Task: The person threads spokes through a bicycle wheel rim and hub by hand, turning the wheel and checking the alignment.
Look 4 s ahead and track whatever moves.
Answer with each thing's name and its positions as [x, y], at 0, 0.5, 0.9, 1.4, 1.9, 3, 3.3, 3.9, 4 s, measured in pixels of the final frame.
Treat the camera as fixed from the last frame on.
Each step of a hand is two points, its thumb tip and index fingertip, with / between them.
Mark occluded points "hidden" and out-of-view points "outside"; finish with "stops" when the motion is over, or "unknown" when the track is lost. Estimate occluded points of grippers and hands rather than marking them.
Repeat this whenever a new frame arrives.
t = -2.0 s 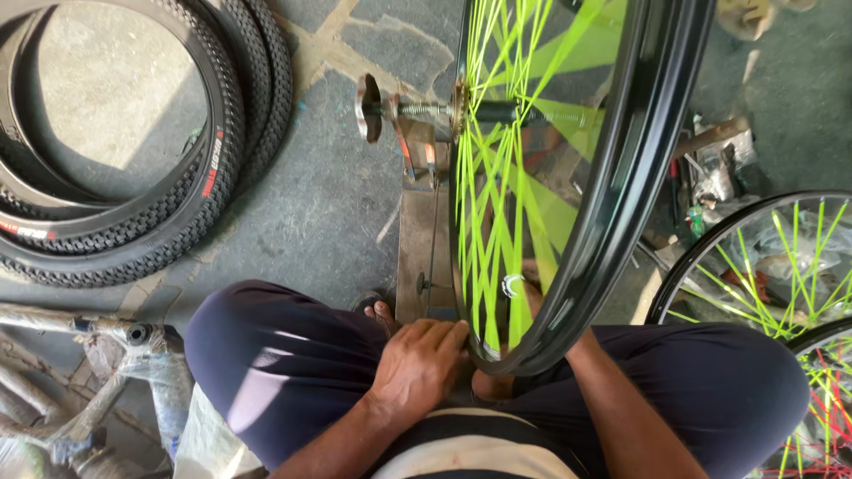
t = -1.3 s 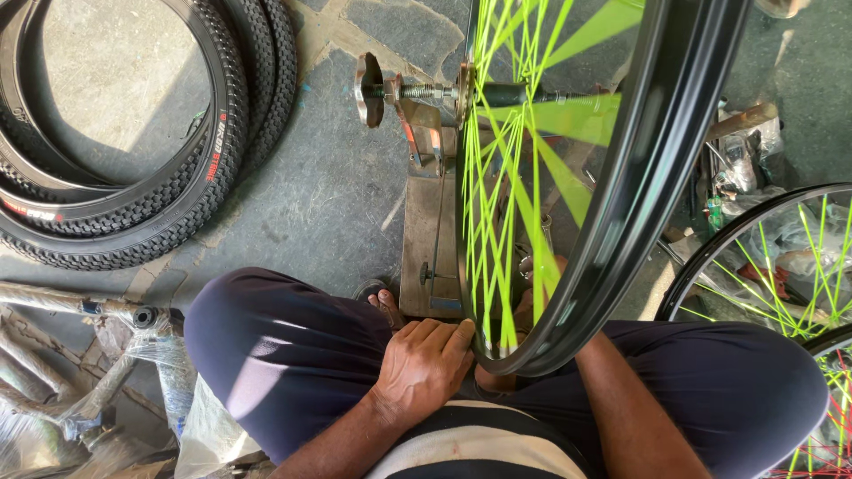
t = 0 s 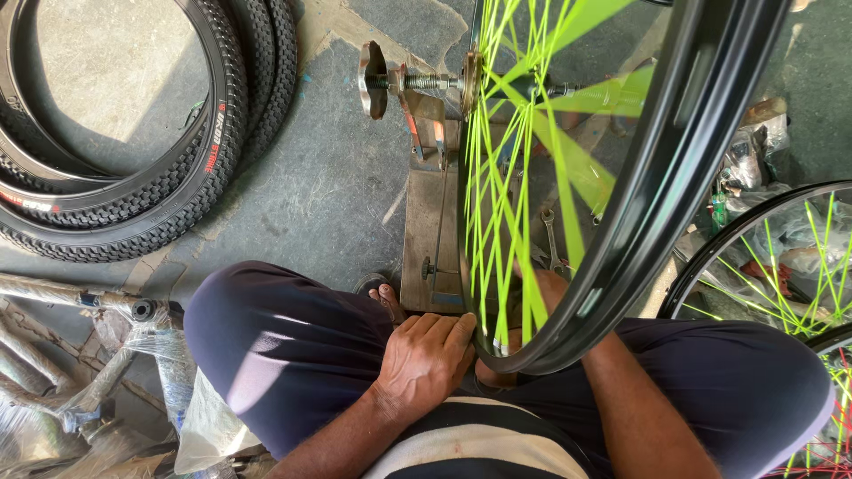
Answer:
black bicycle wheel with neon green spokes and sprocket: [572, 122] [576, 123] [581, 120] [575, 121] [576, 123] [576, 123] [570, 123] [566, 106] [567, 103]
left hand: [469, 347]/[469, 312] [471, 348]/[470, 314] [499, 376]/[479, 327] [481, 355]/[481, 326] [468, 348]/[469, 310] [472, 348]/[470, 315] [469, 347]/[469, 317] [490, 246]/[484, 239] [494, 252]/[488, 244]
right hand: [522, 268]/[509, 278] [517, 274]/[507, 283] [514, 280]/[512, 280] [514, 269]/[507, 287] [514, 277]/[504, 275] [518, 262]/[520, 295] [519, 257]/[511, 287] [506, 288]/[502, 265] [504, 285]/[500, 260]

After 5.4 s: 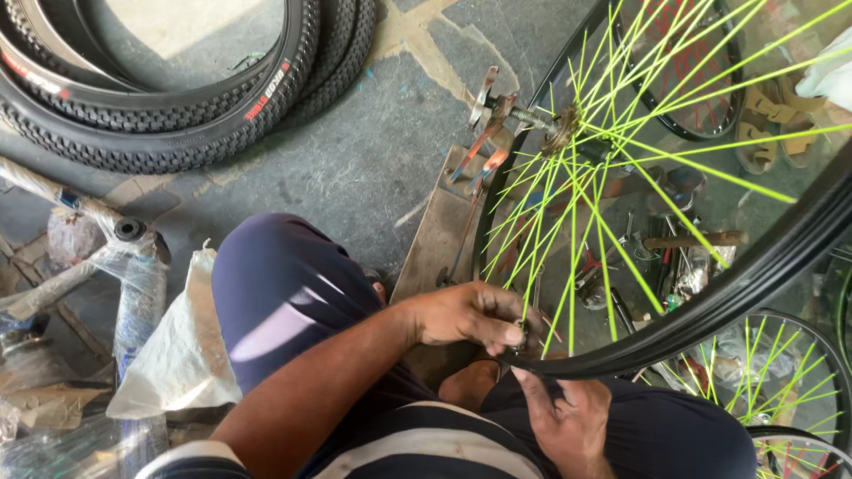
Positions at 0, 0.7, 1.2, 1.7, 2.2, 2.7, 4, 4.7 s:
round silver spoke wrench: [516, 333] hidden hidden hidden [534, 307] hidden hidden hidden
left hand: [526, 342]/[538, 337] [513, 336]/[505, 309] [515, 331]/[497, 305] [510, 338]/[507, 313] [507, 281]/[502, 275] [513, 286]/[509, 265] [499, 306]/[494, 277] [527, 263]/[502, 230]
right hand: [521, 369]/[531, 359] [535, 372]/[550, 353] [514, 352]/[516, 327] [532, 351]/[533, 321] [534, 315]/[537, 292] [506, 308]/[504, 284] [504, 300]/[496, 279] [501, 277]/[504, 278]

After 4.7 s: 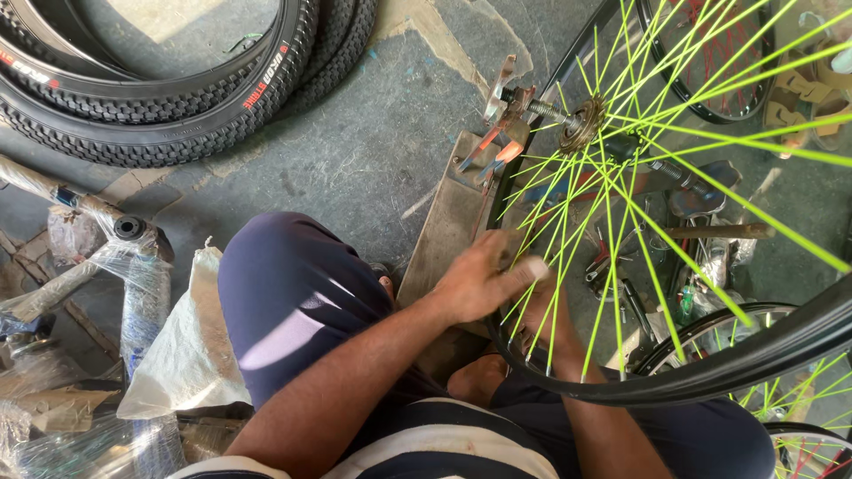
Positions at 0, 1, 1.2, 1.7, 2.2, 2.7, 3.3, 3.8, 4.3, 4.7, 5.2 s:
black bicycle wheel with neon green spokes and sprocket: [642, 157] [646, 160] [648, 161] [645, 158] [645, 159] [645, 162] [652, 170] [663, 167] [638, 177] [709, 184] [660, 185]
round silver spoke wrench: hidden hidden hidden hidden [533, 312] hidden hidden [518, 334] [499, 319] hidden hidden
left hand: [538, 271]/[510, 233] [547, 279]/[523, 227] [549, 289]/[521, 234] [556, 291]/[532, 231] [552, 290]/[529, 234] [552, 290]/[530, 235] [544, 295]/[526, 236] [557, 297]/[544, 253] [538, 288]/[520, 238] [618, 441]/[614, 385] [493, 366]/[502, 346]
right hand: [508, 279]/[510, 279] [505, 291]/[515, 285] [506, 310]/[518, 291] [541, 294]/[550, 277] [523, 319]/[520, 312] [523, 318]/[514, 303] [500, 309]/[508, 292] [544, 334]/[524, 308] [506, 326]/[497, 302] [524, 281]/[525, 270] [543, 281]/[546, 267]

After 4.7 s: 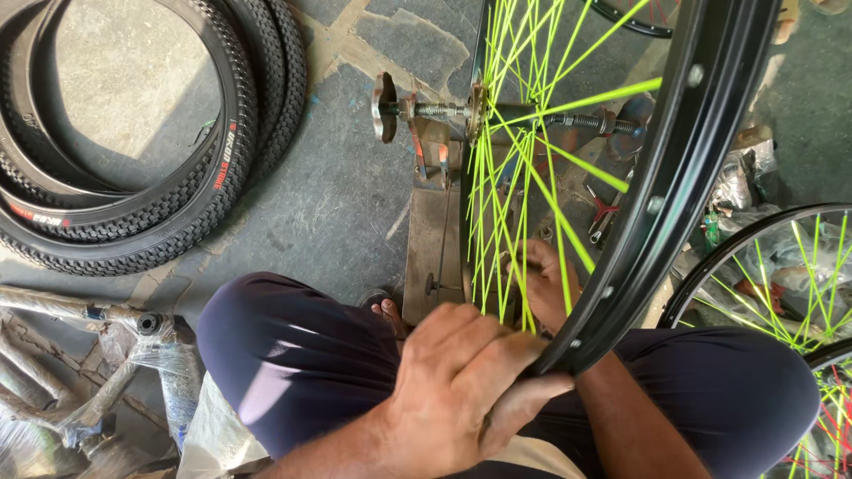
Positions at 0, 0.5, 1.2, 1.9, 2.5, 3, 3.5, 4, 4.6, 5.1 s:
black bicycle wheel with neon green spokes and sprocket: [570, 136] [582, 135] [557, 122] [560, 109] [568, 108] [565, 104] [562, 99] [562, 100] [551, 110] [561, 104]
round silver spoke wrench: hidden hidden [491, 278] [494, 284] [505, 298] [511, 297] [514, 295] [514, 298] [519, 311] [522, 291]
left hand: [553, 409]/[530, 357] [474, 358]/[476, 337] [471, 250]/[467, 244] [499, 268]/[502, 262] [503, 303]/[496, 272] [517, 277]/[499, 221] [518, 274]/[496, 216] [520, 273]/[495, 215] [519, 284]/[505, 230] [517, 277]/[490, 216]
right hand: [506, 264]/[505, 252] [525, 258]/[525, 243] [498, 285]/[498, 264] [498, 302]/[497, 275] [514, 309]/[508, 285] [521, 304]/[510, 271] [523, 292]/[510, 274] [515, 295]/[503, 275] [525, 295]/[515, 275] [493, 307]/[488, 276]

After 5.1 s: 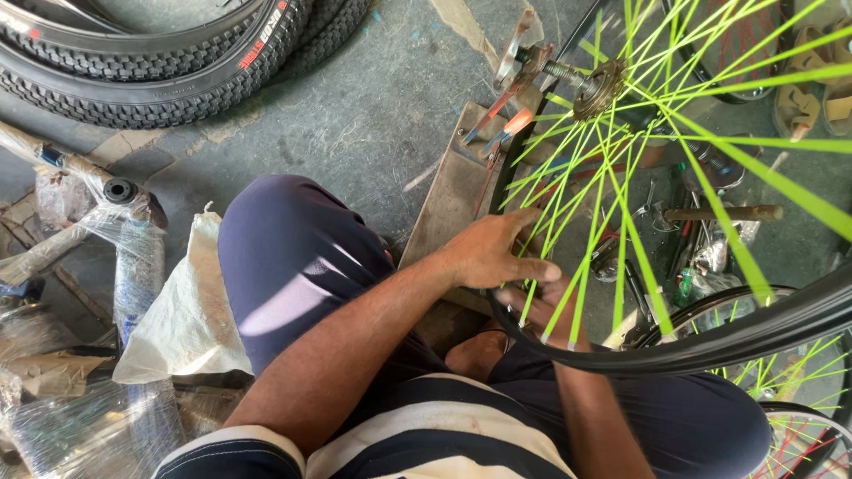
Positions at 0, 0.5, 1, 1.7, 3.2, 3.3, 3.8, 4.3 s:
round silver spoke wrench: [535, 292] [538, 277] [522, 288] hidden [512, 289] hidden hidden hidden
left hand: [556, 277]/[536, 210] [549, 249]/[521, 188] [554, 254]/[525, 200] [556, 256]/[525, 203] [542, 224]/[526, 212] [530, 244]/[524, 229] [524, 256]/[522, 242] [515, 285]/[505, 254]
right hand: [503, 298]/[506, 267] [541, 282]/[541, 261] [521, 285]/[518, 269] [502, 281]/[515, 268] [516, 298]/[510, 272] [530, 285]/[525, 261] [513, 278]/[514, 268] [510, 317]/[520, 289]

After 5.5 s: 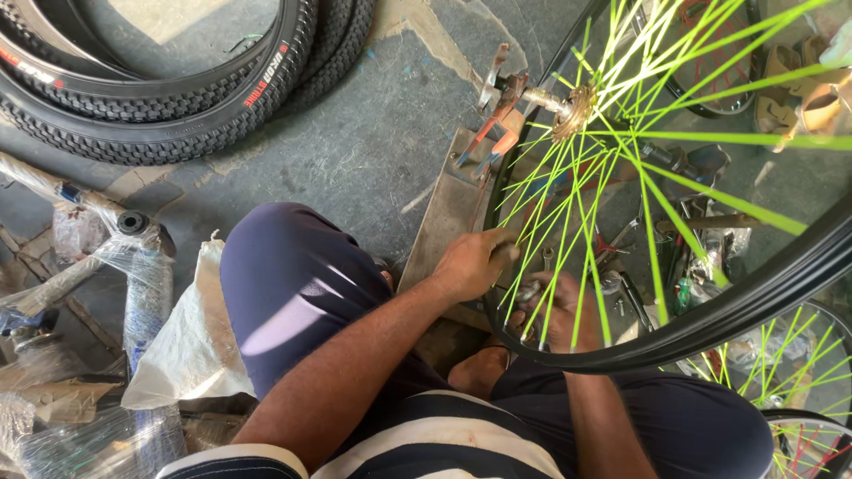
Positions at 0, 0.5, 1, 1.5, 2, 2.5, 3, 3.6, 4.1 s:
black bicycle wheel with neon green spokes and sprocket: [628, 141] [625, 134] [628, 137] [691, 159] [650, 170] [646, 172] [649, 169] [652, 171] [662, 173]
round silver spoke wrench: [528, 293] [523, 285] [518, 278] [513, 271] [542, 268] [538, 269] hidden hidden hidden
left hand: [512, 254]/[513, 241] [510, 297]/[511, 266] [510, 292]/[500, 261] [622, 389]/[614, 335] [492, 353]/[502, 323] [491, 352]/[501, 318] [492, 350]/[503, 317] [499, 350]/[510, 319] [524, 368]/[533, 340]
right hand: [529, 296]/[533, 277] [504, 294]/[504, 280] [512, 288]/[508, 272] [521, 277]/[527, 264] [546, 272]/[549, 260] [543, 274]/[552, 256] [534, 312]/[519, 294] [535, 280]/[511, 296] [526, 293]/[509, 303]

